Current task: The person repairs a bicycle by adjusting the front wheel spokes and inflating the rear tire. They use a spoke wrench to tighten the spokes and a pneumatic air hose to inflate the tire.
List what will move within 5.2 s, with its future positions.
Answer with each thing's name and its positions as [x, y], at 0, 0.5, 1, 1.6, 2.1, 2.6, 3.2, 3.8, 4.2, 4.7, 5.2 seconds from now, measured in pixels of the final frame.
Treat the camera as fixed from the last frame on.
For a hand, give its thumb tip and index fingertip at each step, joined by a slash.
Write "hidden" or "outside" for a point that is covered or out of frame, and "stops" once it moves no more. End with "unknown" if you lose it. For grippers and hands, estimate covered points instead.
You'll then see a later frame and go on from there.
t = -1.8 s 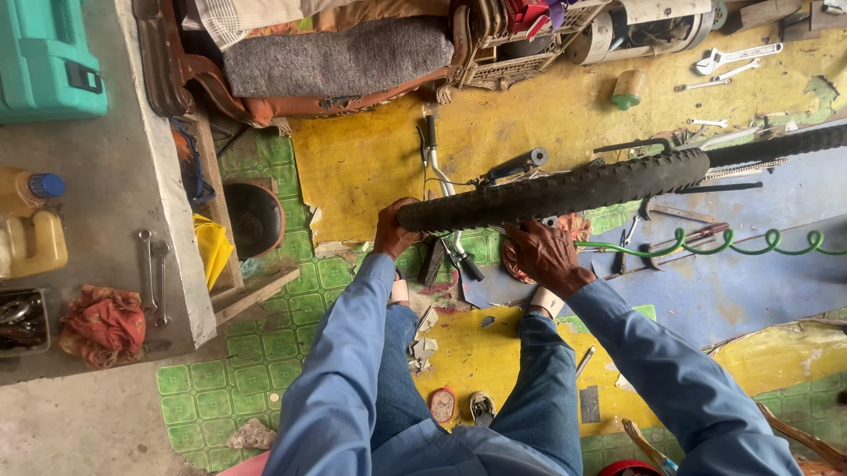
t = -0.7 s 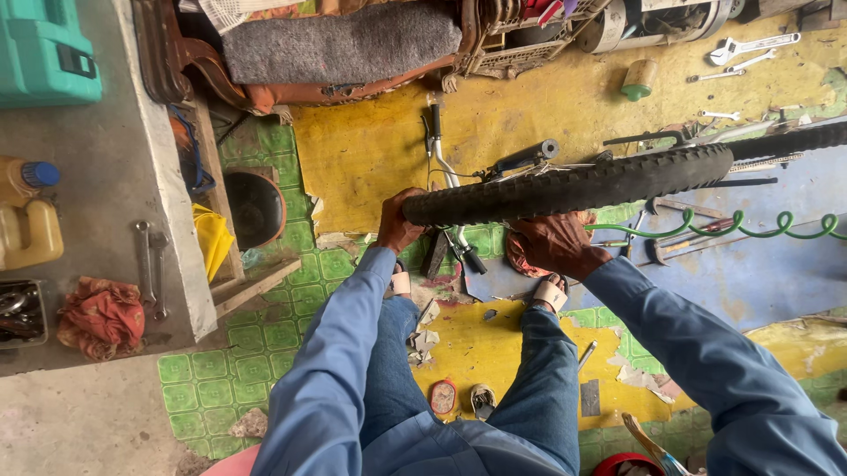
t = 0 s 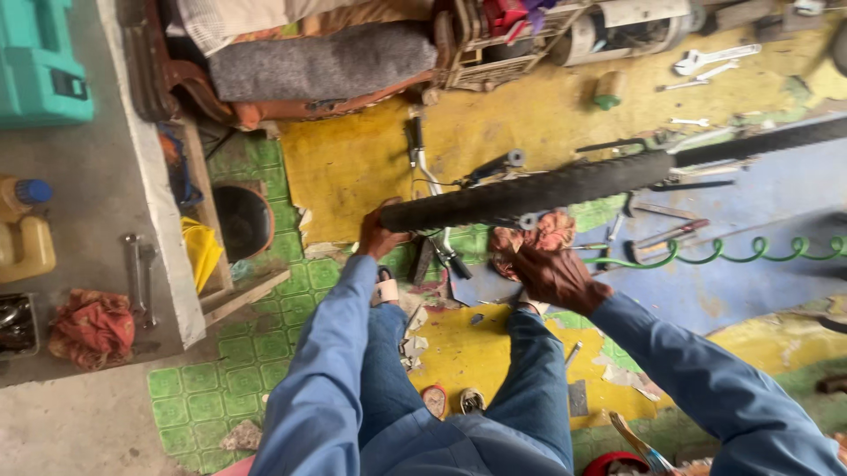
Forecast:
green coiled air hose with metal inflator: [678, 257] outside [829, 298] [682, 241] [678, 236] [667, 214] [735, 256] outside outside outside outside
white bicycle's front wheel with black knobby tire: [529, 193] [552, 187] [559, 187] [547, 186] [540, 188] [540, 184] [528, 183] [546, 194] [543, 195] [543, 183] [543, 183]
left hand: [409, 228]/[400, 201] [484, 211]/[479, 188] [522, 202]/[504, 187] [404, 241]/[383, 195] [409, 225]/[404, 201] [409, 223]/[404, 200] [402, 232]/[397, 203] [556, 199]/[537, 184] [603, 208]/[593, 177] outside outside
right hand: [524, 269]/[505, 247] [767, 233]/[777, 212] [606, 298]/[593, 276] [505, 234]/[499, 219] [501, 234]/[495, 221] [500, 232]/[493, 218] [545, 265]/[533, 245] [753, 250]/[762, 229] outside outside outside

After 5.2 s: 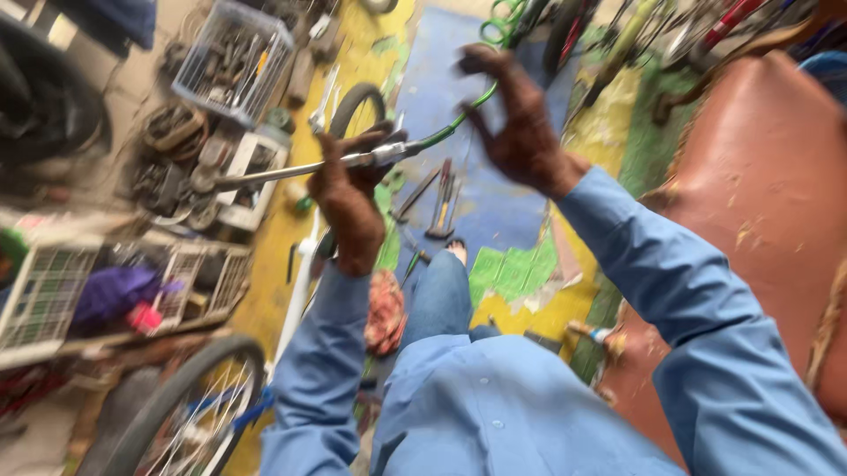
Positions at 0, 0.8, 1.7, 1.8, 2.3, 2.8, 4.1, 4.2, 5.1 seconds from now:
green coiled air hose with metal inflator: [437, 136] outside outside outside outside outside outside outside outside
left hand: [318, 134]/[379, 131] outside outside outside outside outside outside outside outside
right hand: [467, 109]/[480, 62] outside outside outside outside outside outside outside outside

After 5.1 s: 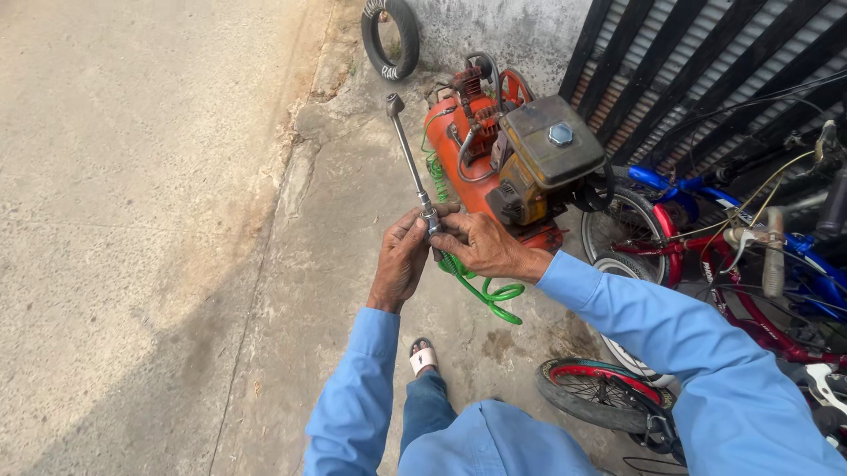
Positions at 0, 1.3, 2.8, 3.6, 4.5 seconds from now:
green coiled air hose with metal inflator: [463, 271] [468, 71] outside outside outside
left hand: [423, 221]/[445, 211] outside outside outside outside
right hand: [433, 242]/[433, 235] outside outside outside outside

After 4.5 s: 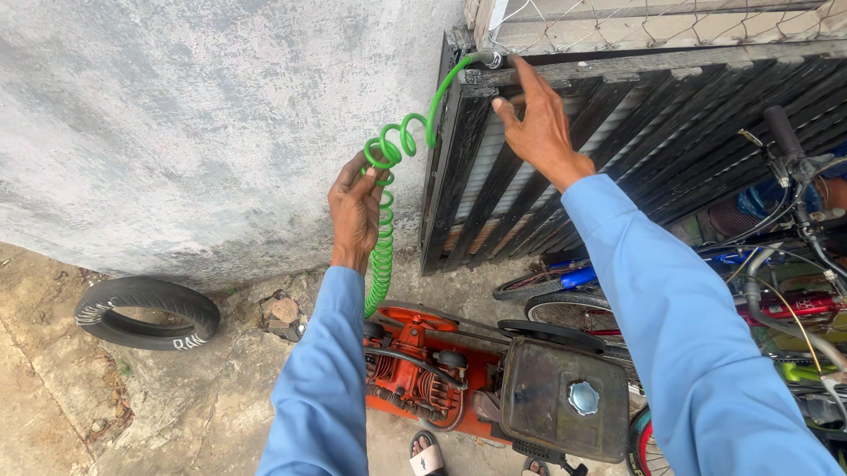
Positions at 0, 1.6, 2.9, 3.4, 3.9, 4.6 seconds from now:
green coiled air hose with metal inflator: [384, 159] [388, 243] stops
left hand: [377, 170]/[373, 149] [331, 307]/[332, 302] [346, 379]/[348, 377] [349, 380]/[346, 368] [360, 408]/[344, 399] [612, 421]/[593, 389]
right hand: [500, 100]/[515, 55] [388, 218]/[397, 196] unknown

